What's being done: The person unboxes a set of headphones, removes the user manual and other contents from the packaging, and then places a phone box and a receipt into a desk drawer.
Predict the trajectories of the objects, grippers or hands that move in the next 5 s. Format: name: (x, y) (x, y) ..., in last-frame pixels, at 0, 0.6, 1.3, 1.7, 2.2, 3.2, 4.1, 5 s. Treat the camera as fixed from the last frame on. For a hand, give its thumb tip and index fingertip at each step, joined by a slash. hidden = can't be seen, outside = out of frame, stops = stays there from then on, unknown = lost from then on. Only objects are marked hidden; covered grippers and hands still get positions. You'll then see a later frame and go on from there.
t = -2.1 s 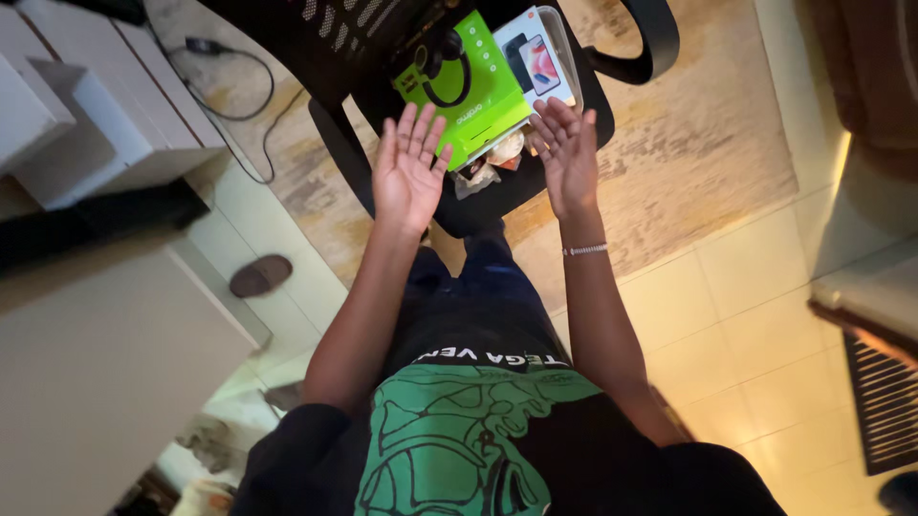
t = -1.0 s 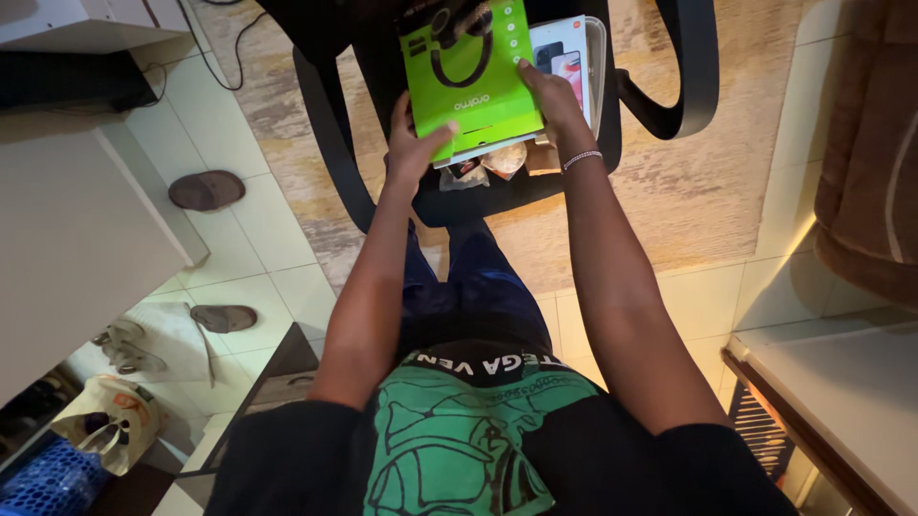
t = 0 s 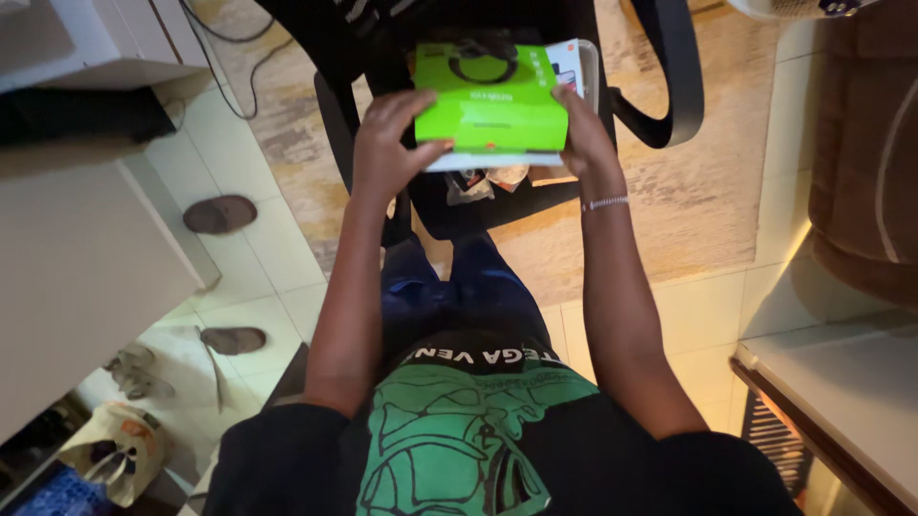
green headphone box: (488, 100) (528, 154) (479, 279) (485, 393) outside outside outside outside
black tray with headphones: hidden hidden (438, 303) (464, 452) outside outside hidden hidden
left hand: (449, 144)/(430, 97) (485, 198)/(495, 157) (432, 242)/(452, 238) (491, 376)/(499, 366) outside/(532, 515) outside outside (376, 493)/(375, 489)
right hand: (560, 91)/(541, 100) (604, 153)/(580, 151) (543, 300)/(538, 265) (466, 408)/(507, 393) outside outside outside outside

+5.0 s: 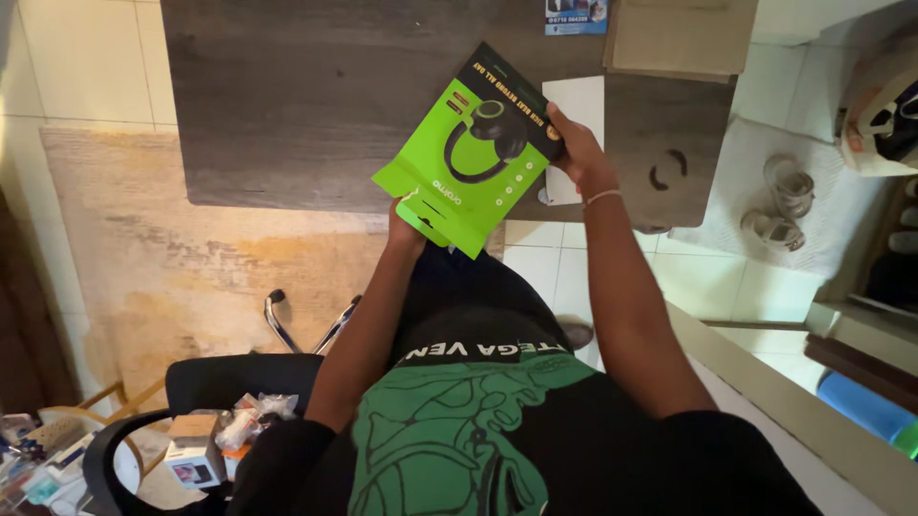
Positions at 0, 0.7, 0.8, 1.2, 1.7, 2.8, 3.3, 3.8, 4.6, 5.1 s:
green headphone box: (473, 146) (567, 79) (574, 81) (575, 82) (575, 82) (575, 82) (575, 82) (575, 82) (613, 99) (595, 96)
white manual and leaflets: hidden (413, 170) (407, 170) (414, 162) (414, 161) (423, 183) (442, 146) (419, 114) (550, 62) (584, 81)
left hand: (420, 191)/(426, 185) (385, 181)/(387, 185) (381, 186)/(384, 187) (390, 185)/(389, 190) (403, 175)/(389, 173) (417, 180)/(402, 146) (432, 168)/(427, 154) (429, 134)/(426, 139) (557, 90)/(550, 72) (567, 107)/(560, 79)
right hand: (555, 106)/(541, 120) (674, 63)/(650, 56) (677, 71)/(647, 63) (677, 86)/(700, 95) (437, 166)/(446, 147) (433, 181)/(427, 163) (444, 158)/(444, 142) (489, 113)/(510, 71) (626, 110)/(645, 68) (609, 123)/(632, 87)

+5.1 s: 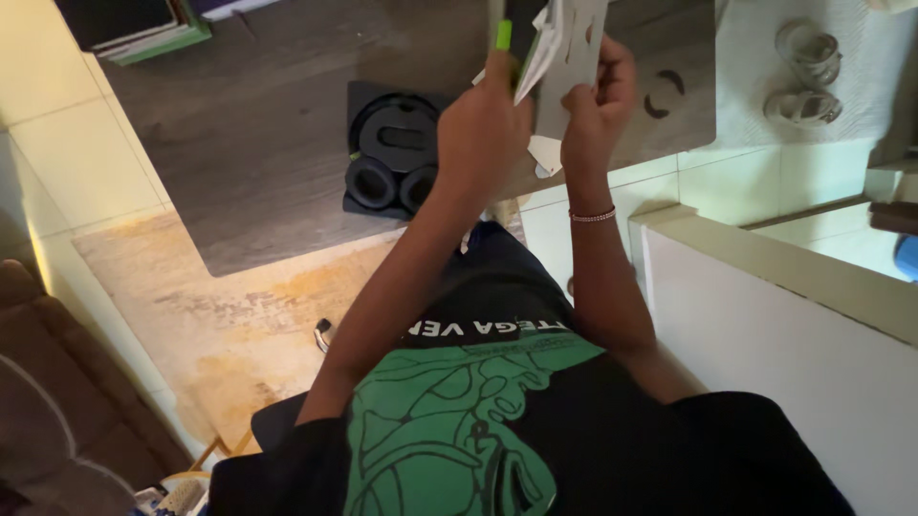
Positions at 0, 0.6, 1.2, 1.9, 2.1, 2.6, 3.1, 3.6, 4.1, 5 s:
green headphone box: (556, 60) (552, 56) (529, 55) (482, 64) (480, 65) (478, 75) (478, 75) (478, 75) (474, 77) (479, 66)
black tray with headphones: (397, 151) (397, 151) (397, 151) (397, 151) (397, 151) (391, 159) (388, 169) (360, 201) (351, 191) (360, 182)
white manual and leaflets: (539, 50) (521, 45) hidden hidden hidden hidden hidden hidden hidden hidden
left hand: (526, 91)/(510, 66) (514, 82)/(500, 61) (490, 94)/(478, 59) (343, 178)/(331, 171) (348, 194)/(327, 186) (355, 202)/(343, 197) (349, 215)/(348, 223) (334, 235)/(335, 222) (332, 228)/(337, 215) (338, 216)/(339, 199)
right hand: (579, 87)/(591, 42) (575, 94)/(596, 44) (566, 85)/(586, 32) (465, 149)/(438, 122) (466, 149)/(440, 127) (448, 178)/(449, 155) (426, 186)/(442, 169) (403, 224)/(411, 222) (477, 153)/(446, 118) (487, 126)/(485, 103)

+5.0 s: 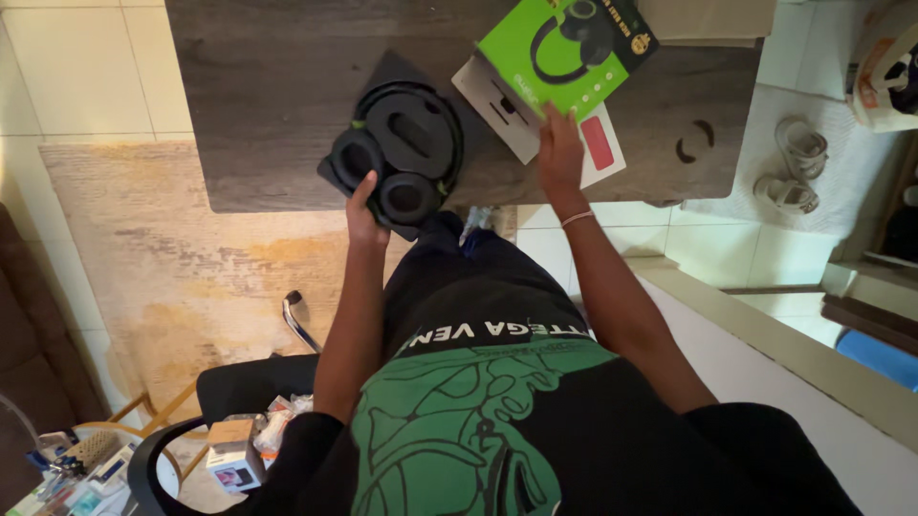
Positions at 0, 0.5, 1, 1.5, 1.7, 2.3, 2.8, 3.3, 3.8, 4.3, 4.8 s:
green headphone box: (559, 60) (576, 44) (571, 58) (532, 66) (535, 67) (531, 80) (531, 84) (514, 116) (518, 134) (538, 127) (553, 104)
black tray with headphones: (400, 148) (487, 158) (472, 131) (470, 132) (473, 133) (480, 138) (478, 149) (412, 138) (422, 128) (440, 121) (461, 105)
left hand: (372, 176)/(375, 159) (437, 153)/(442, 142) (422, 136)/(416, 123) (454, 130)/(433, 127) (469, 142)/(446, 121) (483, 150)/(481, 140) (490, 162)/(489, 152) (448, 175)/(448, 158) (452, 172)/(453, 146) (472, 195)/(470, 133) (484, 154)/(450, 114)
right hand: (544, 122)/(546, 100) (588, 94)/(582, 91) (571, 110)/(571, 104) (529, 133)/(526, 125) (540, 130)/(535, 115) (531, 139)/(528, 129) (531, 150)/(527, 141) (576, 107)/(608, 66) (595, 82)/(587, 87) (628, 79)/(609, 82) (641, 67)/(603, 73)

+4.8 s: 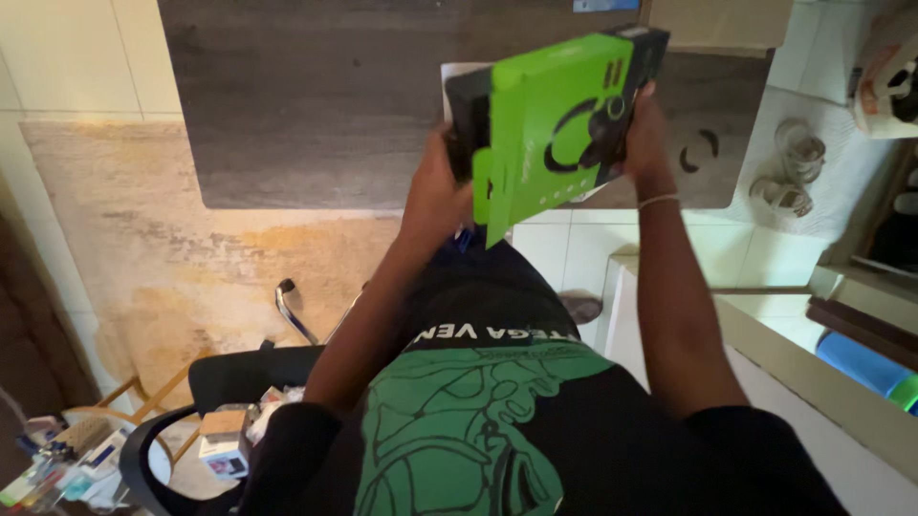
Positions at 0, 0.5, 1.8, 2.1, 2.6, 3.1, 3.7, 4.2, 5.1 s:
green headphone box: (562, 122) (613, 112) (531, 128) (534, 128) (537, 137) (531, 138) (539, 128) (534, 132) (533, 140)
black tray with headphones: (468, 115) (541, 177) (513, 104) (513, 100) (528, 102) (544, 103) (570, 108) (567, 109) (548, 120)
left hand: (491, 171)/(457, 127) (549, 218)/(529, 155) (526, 139)/(512, 64) (525, 133)/(515, 56) (538, 132)/(520, 59) (547, 131)/(529, 62) (558, 111)/(569, 77) (549, 124)/(560, 112) (519, 166)/(529, 159)
right hand: (652, 84)/(613, 85) (656, 79)/(604, 72) (553, 134)/(553, 80) (562, 122)/(565, 98) (577, 122)/(581, 102) (607, 82)/(615, 90) (623, 94)/(630, 111) (610, 98)/(616, 113) (610, 104)/(611, 116)

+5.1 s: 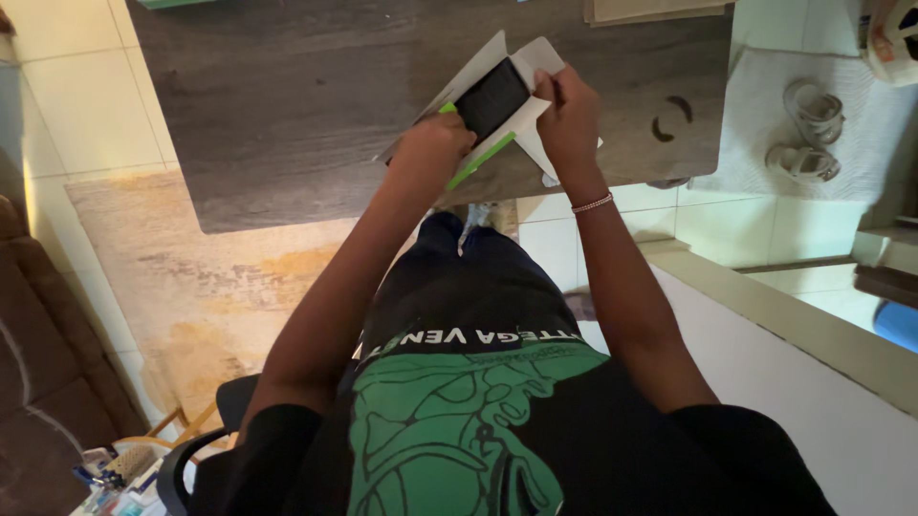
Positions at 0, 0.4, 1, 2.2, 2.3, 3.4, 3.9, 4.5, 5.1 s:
green headphone box: (473, 122) (473, 120) (455, 128) (461, 131) (465, 133) (477, 126) (465, 140) stops
left hand: (465, 150)/(474, 142) (466, 160)/(460, 135) (435, 159)/(422, 137) (439, 158)/(432, 139) (450, 169)/(446, 146) (456, 175)/(457, 114) (439, 156)/(444, 137) (456, 169)/(449, 148) (452, 164)/(444, 158)
right hand: (540, 74)/(546, 88) (540, 80)/(546, 97) (511, 122)/(528, 85) (500, 150)/(505, 143) (504, 152)/(511, 146) (493, 155)/(510, 132) (483, 129)/(487, 105) (488, 124)/(484, 108) (478, 129)/(483, 107)

